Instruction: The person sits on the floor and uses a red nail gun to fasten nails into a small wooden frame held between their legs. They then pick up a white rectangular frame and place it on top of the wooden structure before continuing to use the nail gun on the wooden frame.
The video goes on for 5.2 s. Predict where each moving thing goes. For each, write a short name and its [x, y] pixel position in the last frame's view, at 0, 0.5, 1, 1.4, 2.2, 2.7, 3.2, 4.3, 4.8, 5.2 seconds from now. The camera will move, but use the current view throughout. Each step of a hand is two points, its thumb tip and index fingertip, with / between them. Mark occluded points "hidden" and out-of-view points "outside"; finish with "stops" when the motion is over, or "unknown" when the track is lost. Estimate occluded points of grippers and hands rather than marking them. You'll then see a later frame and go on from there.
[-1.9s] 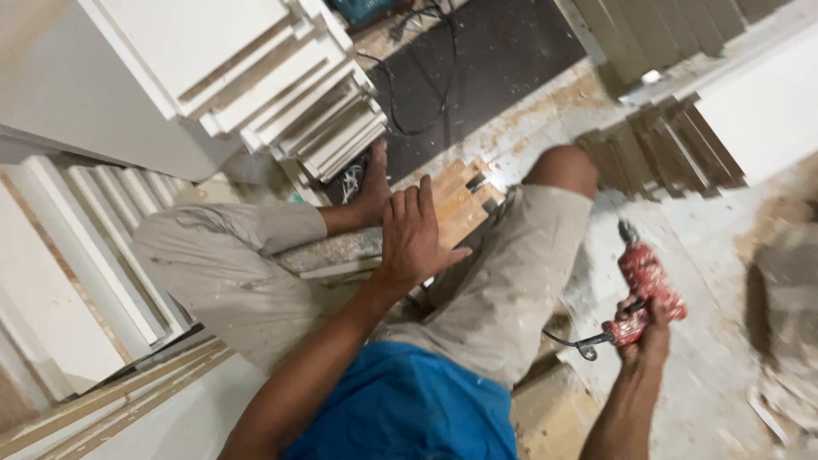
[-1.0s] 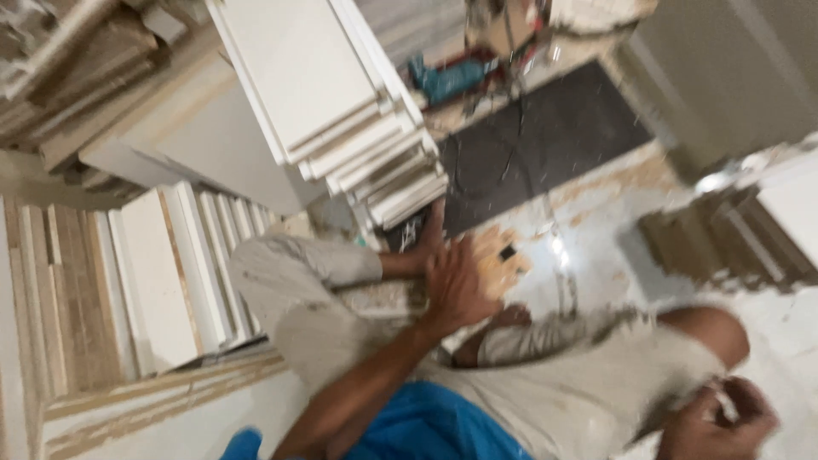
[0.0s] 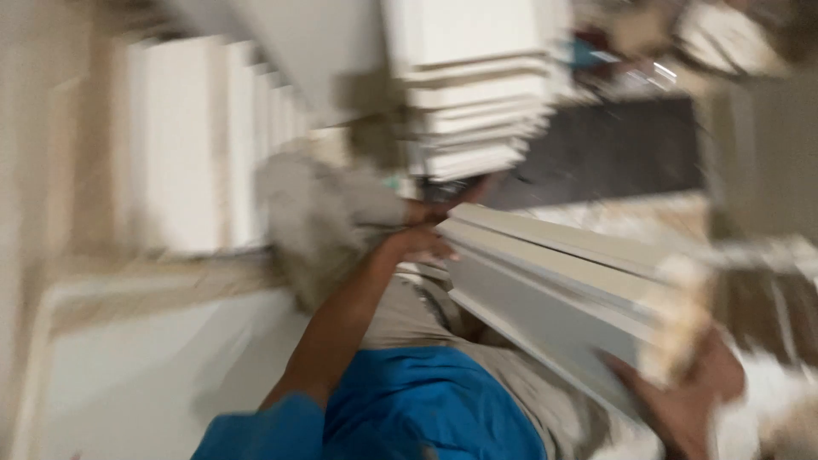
red paint-spattered electric drill: hidden [697, 375] [697, 375] [697, 375] [645, 414] outside [804, 429] [720, 330] [684, 327] [701, 343]
bundle of wide white wooden panels: [569, 300] [576, 257] [612, 273] [614, 261] [615, 264] [600, 260] [589, 257] [578, 251] [573, 252] [568, 251]
left hand: [466, 261]/[465, 243] [520, 248]/[511, 207] [587, 254]/[586, 224] [599, 280]/[594, 205] [591, 299]/[615, 227] [576, 296]/[593, 227] [578, 300]/[588, 230] [580, 300]/[587, 229] [581, 251]/[582, 231] [578, 247]/[584, 234]
right hand: [605, 376]/[693, 323] [573, 308]/[610, 239] [709, 291]/[713, 265] [731, 304]/[688, 269] [634, 414]/[618, 418] outside [786, 458]/outside [719, 362]/[761, 314] [689, 365]/[730, 329] [707, 390]/[764, 353]

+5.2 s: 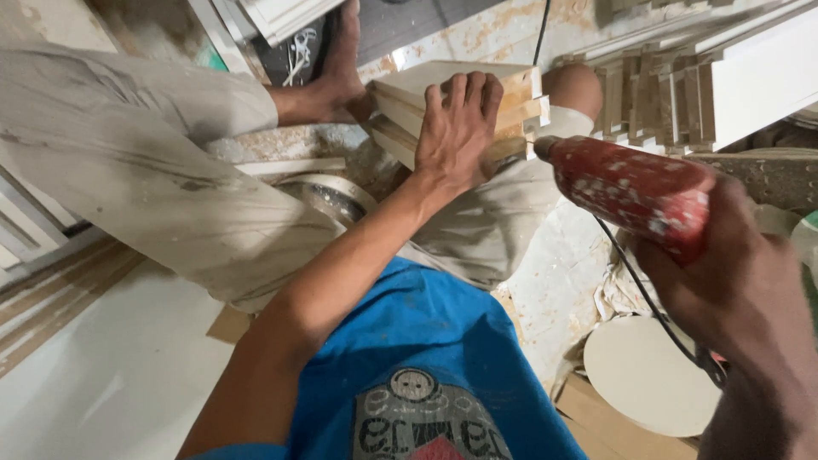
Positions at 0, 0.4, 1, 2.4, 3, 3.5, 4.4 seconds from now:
red paint-spattered electric drill: [629, 189] [679, 198] [617, 159] [717, 115] [664, 109] [683, 126] [632, 123]
left hand: [478, 101]/[482, 80] [493, 155]/[484, 77] [481, 147]/[484, 80] [500, 156]/[483, 78] [495, 153]/[485, 79] [520, 144]/[485, 83] [528, 137]/[486, 80]
right hand: [645, 245]/[693, 186] [670, 254]/[725, 196] [625, 213]/[672, 163] [706, 164]/[769, 96] [665, 163]/[724, 98] [683, 178]/[735, 115] [638, 183]/[686, 137]

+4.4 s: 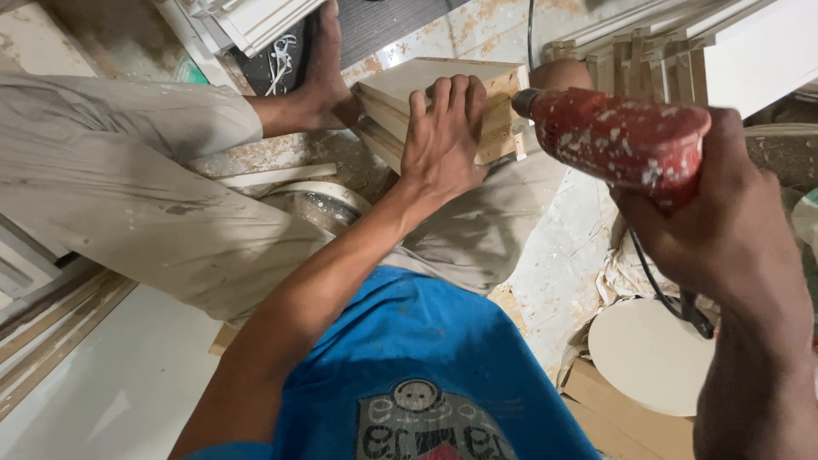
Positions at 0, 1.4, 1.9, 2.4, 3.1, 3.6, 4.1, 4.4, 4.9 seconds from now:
red paint-spattered electric drill: [617, 141] [689, 85] [657, 100] [745, 136] [573, 258] [542, 257] [503, 224] [579, 271] [557, 238]
bundle of wide white wooden panels: [454, 112] [466, 116] [471, 120] [463, 116] [453, 126] [453, 125] [449, 119] [457, 120] [449, 120]
left hand: [517, 144]/[471, 88] [490, 162]/[477, 86] [482, 160]/[481, 91] [479, 152]/[482, 81] [444, 183]/[420, 101] [419, 172]/[423, 105] [448, 176]/[417, 100] [432, 179]/[425, 99] [449, 171]/[422, 98]
right hand: [628, 194]/[675, 146] [683, 123]/[708, 85] [673, 152]/[717, 89] [751, 202]/[747, 194] [593, 322]/[640, 237] [571, 321]/[590, 232] [527, 279]/[552, 203] [586, 331]/[630, 241] [573, 307]/[633, 227]

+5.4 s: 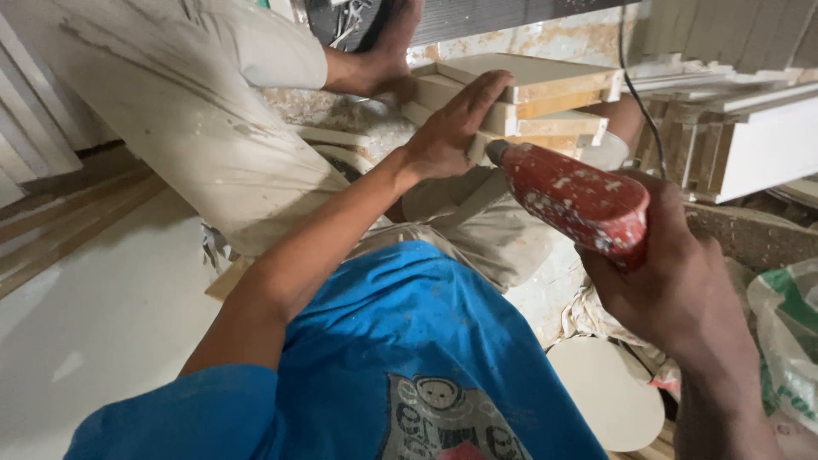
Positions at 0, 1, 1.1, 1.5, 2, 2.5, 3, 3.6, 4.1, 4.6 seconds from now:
red paint-spattered electric drill: [575, 198] [652, 228] [653, 229] [638, 227] [615, 174] [683, 218] [667, 198] [599, 148] [676, 176] [671, 160]
left hand: [493, 142]/[508, 78] [486, 174]/[504, 82] [479, 164]/[503, 83] [481, 165]/[504, 81] [501, 171]/[505, 80] [499, 177]/[510, 87] [506, 176]/[513, 85] [513, 163]/[507, 78] [497, 166]/[503, 79] [507, 169]/[503, 80]
right hand: [591, 254]/[629, 185] [652, 292]/[727, 243] [654, 293]/[728, 236] [636, 282]/[712, 222] [626, 214]/[675, 150] [681, 265]/[715, 216] [667, 242]/[724, 172] [614, 198]/[655, 121] [670, 243]/[748, 165] [668, 225]/[743, 151]

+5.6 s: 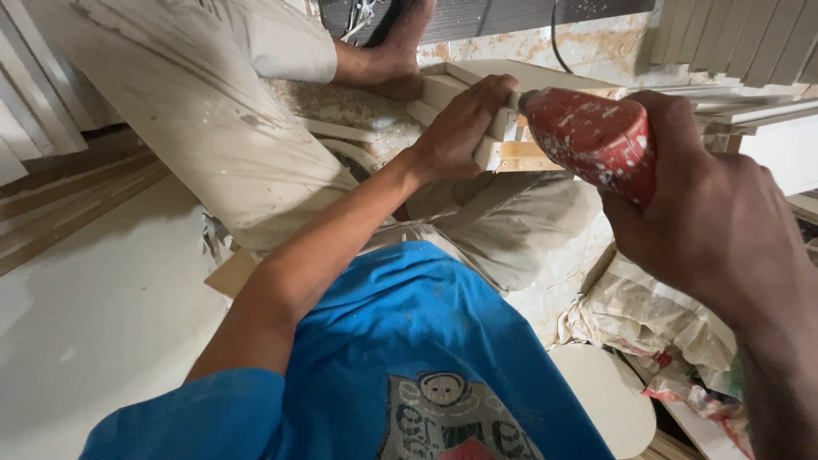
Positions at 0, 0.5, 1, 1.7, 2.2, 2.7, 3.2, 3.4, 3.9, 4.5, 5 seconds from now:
red paint-spattered electric drill: [588, 138] [630, 160] outside [564, 138] [548, 149] [555, 142] stops
bundle of wide white wooden panels: [518, 112] [510, 115] [533, 108] [483, 115] [490, 94] [421, 49] [531, 152] [617, 184] [784, 123] [753, 170] [753, 170]
left hand: [524, 164]/[520, 98] [494, 173]/[523, 99] [528, 182]/[561, 78] [535, 169]/[605, 83] [534, 176]/[581, 88] unknown
right hand: [614, 194]/[642, 113] [663, 223]/[700, 143] [791, 178]/outside [550, 147]/[544, 141] [529, 153]/[522, 166] [547, 192]/[539, 146] [615, 247]/[617, 230] [714, 272]/[713, 257] outside/[814, 186] [764, 73]/[784, 77] [755, 69]/[763, 84]

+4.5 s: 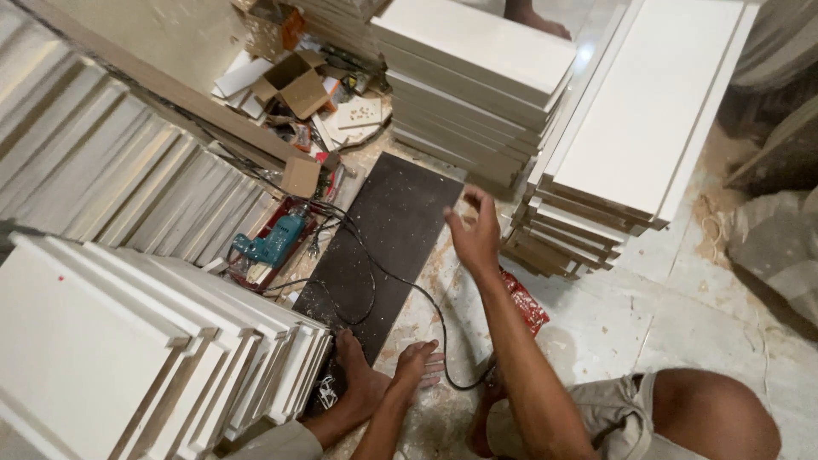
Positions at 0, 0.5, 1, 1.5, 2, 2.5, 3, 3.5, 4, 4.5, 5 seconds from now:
bundle of narrow white wooden panels: [476, 54] [476, 54] [440, 93] [411, 124] [384, 251] outside [362, 432] [347, 428] [366, 425] [360, 428] [358, 423]
left hand: [437, 340]/[426, 345] [415, 287]/[410, 291] [433, 94]/[415, 123] [399, 148]/[390, 156] [372, 305]/[367, 264] [335, 450]/[382, 445] [298, 402]/[365, 419] outside/[338, 383] [381, 390]/[370, 348] [363, 426]/[367, 376] [393, 421]/[373, 365]
right hand: [456, 208]/[475, 188] [507, 157]/[528, 148] [467, 193]/[468, 186] [481, 143]/[455, 151] [411, 297]/[434, 253] [416, 434]/[435, 422] [396, 342]/[413, 354] [399, 347]/[417, 368] [415, 417]/[443, 395] [406, 411]/[440, 389] [408, 406]/[433, 381]

